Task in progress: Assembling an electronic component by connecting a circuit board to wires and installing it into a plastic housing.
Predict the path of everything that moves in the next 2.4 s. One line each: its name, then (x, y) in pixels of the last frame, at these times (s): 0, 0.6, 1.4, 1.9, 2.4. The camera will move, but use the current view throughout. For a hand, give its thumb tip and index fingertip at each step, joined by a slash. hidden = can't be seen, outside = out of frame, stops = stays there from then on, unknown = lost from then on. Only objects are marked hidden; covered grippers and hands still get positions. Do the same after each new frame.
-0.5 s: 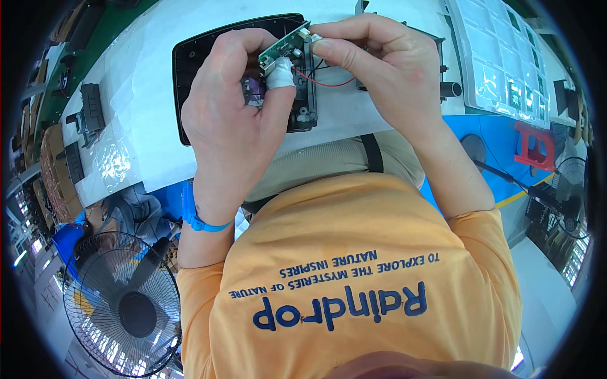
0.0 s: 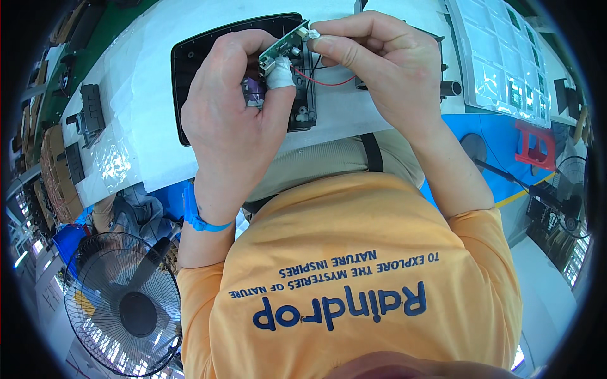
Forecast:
green circuit board: (284, 46) (292, 49) (288, 49) (271, 66) (265, 65)
black plastic panel with speaker: (408, 60) (408, 60) (408, 60) (408, 60) (387, 71)
left hand: (276, 74)/(272, 46) (280, 80)/(293, 39) (269, 87)/(275, 37) (289, 100)/(263, 43) (279, 151)/(252, 63)
right hand: (323, 43)/(322, 33) (325, 43)/(332, 41) (341, 23)/(351, 19) (442, 102)/(446, 66) (421, 102)/(426, 89)

